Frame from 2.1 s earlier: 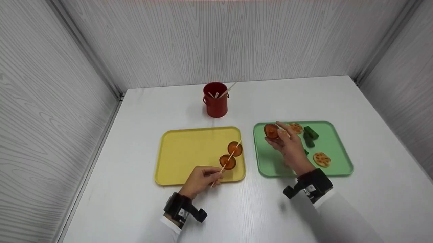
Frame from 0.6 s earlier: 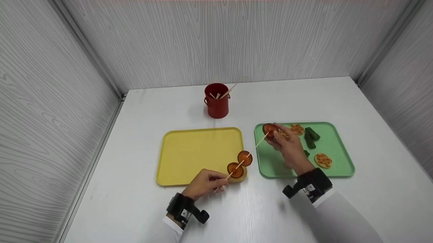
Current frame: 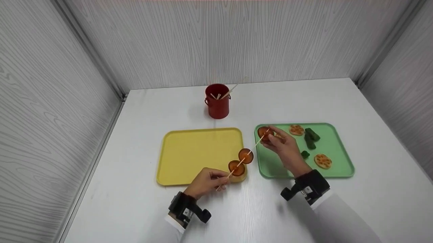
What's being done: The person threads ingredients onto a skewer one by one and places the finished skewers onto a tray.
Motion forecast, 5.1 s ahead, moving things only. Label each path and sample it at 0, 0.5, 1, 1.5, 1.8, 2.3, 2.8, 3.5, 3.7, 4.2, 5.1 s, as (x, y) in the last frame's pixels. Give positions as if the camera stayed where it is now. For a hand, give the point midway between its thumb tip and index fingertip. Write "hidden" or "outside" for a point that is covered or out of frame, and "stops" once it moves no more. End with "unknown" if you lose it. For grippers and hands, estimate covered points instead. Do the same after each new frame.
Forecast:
wooden skewer: (244, 159) (244, 159) (244, 159) (243, 160) (242, 160) (234, 158) (212, 151) (187, 150) (182, 150) (178, 152) (177, 151)
brown toy mushroom: (236, 168) (237, 167) (237, 166) (237, 167) (236, 167) (229, 166) (209, 159) (187, 156) (181, 156) (178, 158) (177, 157)
brown toy mushroom: (246, 156) (246, 155) (246, 154) (246, 155) (244, 155) (236, 153) (213, 146) (187, 144) (181, 144) (178, 146) (178, 146)
brown toy mushroom: (265, 134) (259, 139) (256, 142) (255, 143) (254, 144) (245, 142) (218, 134) (189, 133) (183, 134) (180, 136) (179, 136)
left hand: (228, 176) (228, 174) (229, 174) (228, 175) (228, 175) (221, 173) (205, 167) (186, 164) (181, 164) (176, 164) (176, 162)
right hand: (266, 128) (260, 133) (256, 137) (255, 138) (255, 138) (258, 164) (271, 169) (271, 172) stops

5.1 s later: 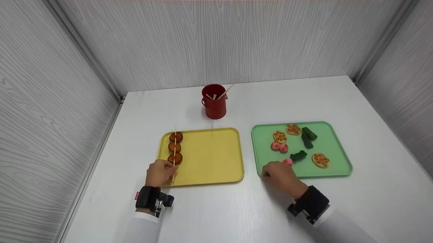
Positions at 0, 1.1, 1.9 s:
wooden skewer: (175, 153) hidden (177, 130)
left hand: (173, 164) (200, 101) (208, 91)

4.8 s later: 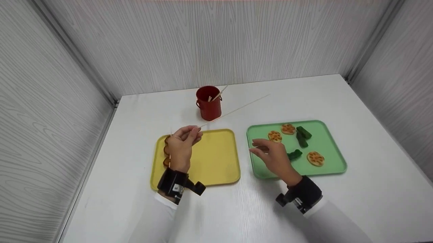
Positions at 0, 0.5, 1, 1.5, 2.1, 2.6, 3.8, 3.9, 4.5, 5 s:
wooden skewer: (227, 114) (243, 136) (250, 140) (250, 144) (250, 149) (248, 152) (236, 148) (234, 149) (229, 150) (228, 151)
left hand: (195, 124) (210, 142) (216, 149) (222, 154) (231, 162) (236, 171) (232, 172) (231, 171) (226, 171) (225, 173)
right hand: (248, 143) (254, 134) (257, 132) (260, 131) (252, 135) (246, 138) (251, 138) (255, 137) (274, 136) (273, 143)

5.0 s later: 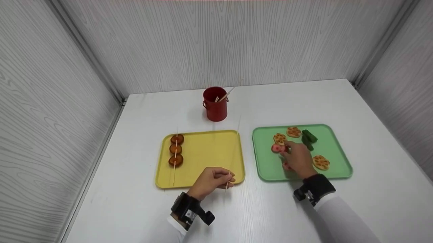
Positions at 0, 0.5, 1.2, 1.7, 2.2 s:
wooden skewer: (233, 152) (234, 153) (235, 156) (237, 157) (239, 159)
pink toy meatball: (283, 149) (284, 148) (275, 138) (272, 140) (271, 140)
right hand: (278, 145) (280, 144) (271, 133) stops

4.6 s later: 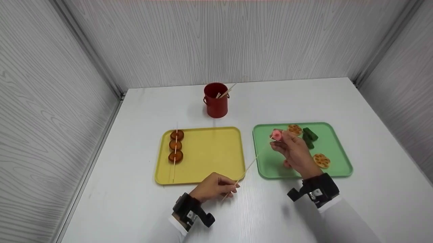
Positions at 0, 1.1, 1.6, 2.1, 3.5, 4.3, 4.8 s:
wooden skewer: (250, 165) (251, 163) (250, 159) (247, 160) (244, 157) stops
pink toy meatball: (277, 135) (268, 139) (256, 149) (249, 158) (241, 161) stops
left hand: (234, 184) (237, 180) (238, 177) (237, 175) (234, 174) (232, 175) (230, 175)
right hand: (277, 130) (268, 134) (254, 144) (246, 151) (251, 149) (274, 132) (274, 134)

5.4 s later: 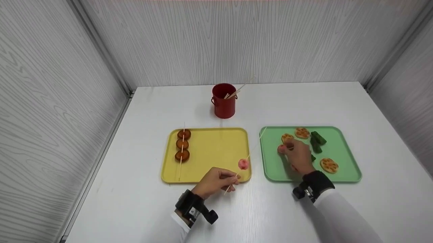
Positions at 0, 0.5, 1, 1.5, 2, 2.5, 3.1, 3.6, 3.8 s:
wooden skewer: (246, 159) (246, 160) (247, 161) (249, 162) (250, 163) (251, 164) (253, 165) stops
pink toy meatball: (244, 164) (243, 164) (244, 165) (245, 167) (246, 168) (247, 169) (247, 171) stops
pink toy meatball: (281, 149) (281, 150) (277, 151) (277, 142) (282, 139) stops
right hand: (278, 141) (278, 147) (274, 148) (273, 138) (281, 132) stops

